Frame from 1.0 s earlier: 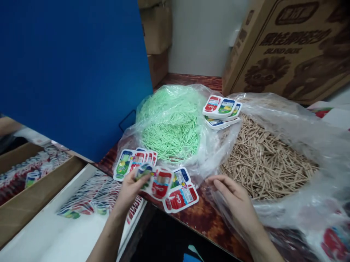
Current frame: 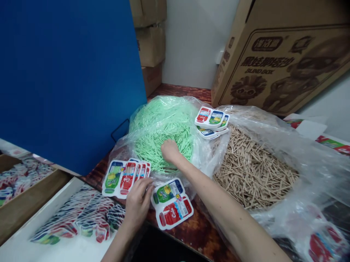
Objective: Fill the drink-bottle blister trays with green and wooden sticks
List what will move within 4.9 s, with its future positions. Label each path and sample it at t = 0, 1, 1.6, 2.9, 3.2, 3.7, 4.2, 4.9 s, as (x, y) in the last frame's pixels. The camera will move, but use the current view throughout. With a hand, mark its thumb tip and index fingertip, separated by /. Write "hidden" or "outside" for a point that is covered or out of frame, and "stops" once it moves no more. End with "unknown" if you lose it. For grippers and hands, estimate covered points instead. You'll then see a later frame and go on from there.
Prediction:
red and green drink-bottle pack: (172, 204) (172, 204) (178, 205) (177, 199) (178, 199) (195, 224) (200, 215) (206, 204)
bunch of green sticks: hidden (174, 164) (200, 204) (200, 204) (201, 204) (211, 185) (197, 196) hidden
left hand: (152, 187)/(155, 183) (165, 169)/(162, 155) (170, 194)/(170, 183) (162, 185)/(168, 175) (164, 186)/(169, 181) (182, 202)/(186, 204) (186, 197)/(190, 197) (195, 205)/(189, 205)
right hand: (164, 152)/(162, 151) (172, 164)/(172, 166) (195, 203)/(192, 207) (195, 203)/(191, 205) (196, 203)/(192, 205) (212, 179)/(211, 180) (206, 192)/(198, 182) (210, 201)/(211, 206)

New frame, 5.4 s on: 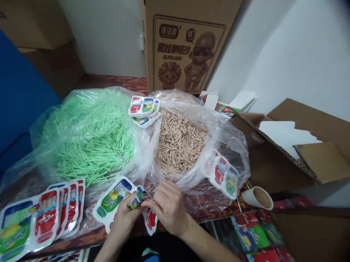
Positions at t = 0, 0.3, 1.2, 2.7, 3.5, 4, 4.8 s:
red and green drink-bottle pack: (144, 207) (151, 207) (145, 201) (124, 194) (136, 199) (148, 199) (149, 200)
bunch of wooden sticks: hidden hidden hidden (159, 199) (162, 181) (166, 178) (161, 174)
left hand: (148, 203)/(143, 207) (155, 201)/(152, 204) (147, 197)/(146, 199) (127, 193)/(125, 192) (132, 198)/(133, 203) (144, 200)/(144, 203) (149, 196)/(147, 198)
right hand: (144, 202)/(156, 207) (157, 188)/(162, 199) (171, 169)/(169, 169) (154, 198)/(150, 202) (155, 182)/(149, 186) (159, 179)/(153, 182) (159, 169)/(159, 172)

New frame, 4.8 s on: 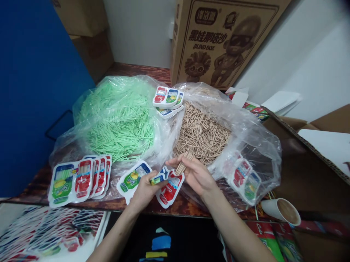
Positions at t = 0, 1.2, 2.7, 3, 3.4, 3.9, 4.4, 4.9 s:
red and green drink-bottle pack: (166, 185) (76, 178) (82, 176) stops
bunch of green sticks: hidden hidden (138, 139) (135, 143) (136, 142) (148, 159) (161, 176) (164, 176)
left hand: (167, 182)/(164, 183) (67, 176)/(65, 178) (120, 141)/(118, 133) (128, 133)/(131, 129) (125, 131)/(129, 130) (141, 155)/(144, 143) (137, 180)/(133, 169) (134, 173)/(135, 177)
right hand: (182, 158)/(181, 161) (137, 172)/(135, 178) (130, 139)/(137, 138) (127, 146)/(134, 145) (128, 144)/(132, 144) (135, 161)/(136, 164) (158, 177)/(155, 181) (160, 177)/(157, 181)

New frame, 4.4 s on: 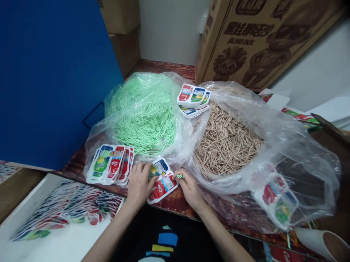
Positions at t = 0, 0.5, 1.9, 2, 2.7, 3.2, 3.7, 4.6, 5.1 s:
red and green drink-bottle pack: (160, 180) (161, 180) (168, 188) (169, 188) (164, 182) (168, 179) (176, 178) (192, 195) (196, 195)
bunch of green sticks: (180, 176) (184, 176) (186, 153) (180, 151) hidden hidden hidden hidden hidden
left hand: (155, 175)/(153, 165) (153, 168)/(154, 172) (157, 176)/(163, 177) (159, 175)/(164, 180) (153, 174)/(159, 167) (157, 171)/(162, 166) (166, 170)/(167, 165) (189, 201)/(187, 187) (194, 196)/(189, 194)
right hand: (177, 177)/(173, 180) (180, 177)/(176, 180) (187, 148)/(185, 149) (181, 145)/(179, 147) (160, 132)/(160, 137) (170, 134)/(166, 129) (175, 158)/(174, 159) (188, 179)/(201, 192) (200, 178)/(198, 185)

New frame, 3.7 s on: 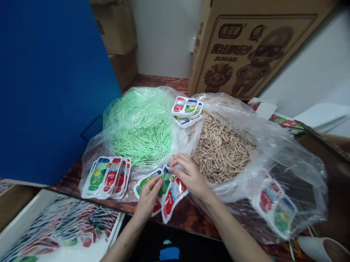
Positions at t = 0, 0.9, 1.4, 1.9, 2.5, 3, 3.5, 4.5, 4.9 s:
red and green drink-bottle pack: (171, 188) (184, 204) (187, 205) (180, 173) (174, 176) (174, 176) (175, 180) (202, 154) (181, 166)
bunch of wooden sticks: hidden hidden hidden hidden hidden hidden (205, 157) (210, 171) (202, 177)
left hand: (162, 181)/(163, 176) (186, 212)/(183, 197) (190, 207)/(185, 205) (185, 176)/(182, 175) (179, 177)/(175, 175) (178, 178)/(174, 176) (179, 182)/(174, 181) (208, 156)/(203, 154) (189, 166)/(188, 160)
right hand: (169, 168)/(169, 170) (183, 189)/(197, 202) (195, 188)/(194, 195) unknown

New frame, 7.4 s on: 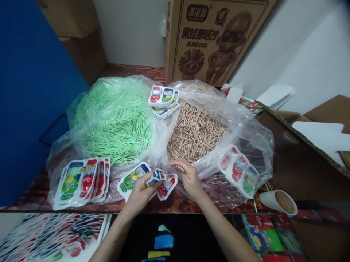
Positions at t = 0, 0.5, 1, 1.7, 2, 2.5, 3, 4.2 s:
red and green drink-bottle pack: (162, 182) (162, 184) (164, 177) (162, 179) (162, 180) (158, 175) (153, 178) (76, 180)
bunch of wooden sticks: (181, 169) (178, 167) (178, 153) (173, 160) (174, 162) (167, 162) hidden hidden
left hand: (163, 183)/(162, 186) (160, 183)/(161, 186) (165, 176)/(162, 179) (164, 179)/(160, 182) (164, 180)/(161, 181) (160, 177)/(160, 174) (152, 175)/(152, 177) (70, 173)/(65, 170)
right hand: (179, 171)/(169, 167) (173, 166)/(166, 166) (180, 145)/(179, 146) (173, 153)/(172, 155) (173, 157)/(172, 161) (164, 168)/(162, 158) (164, 169)/(157, 170) (134, 150)/(128, 151)

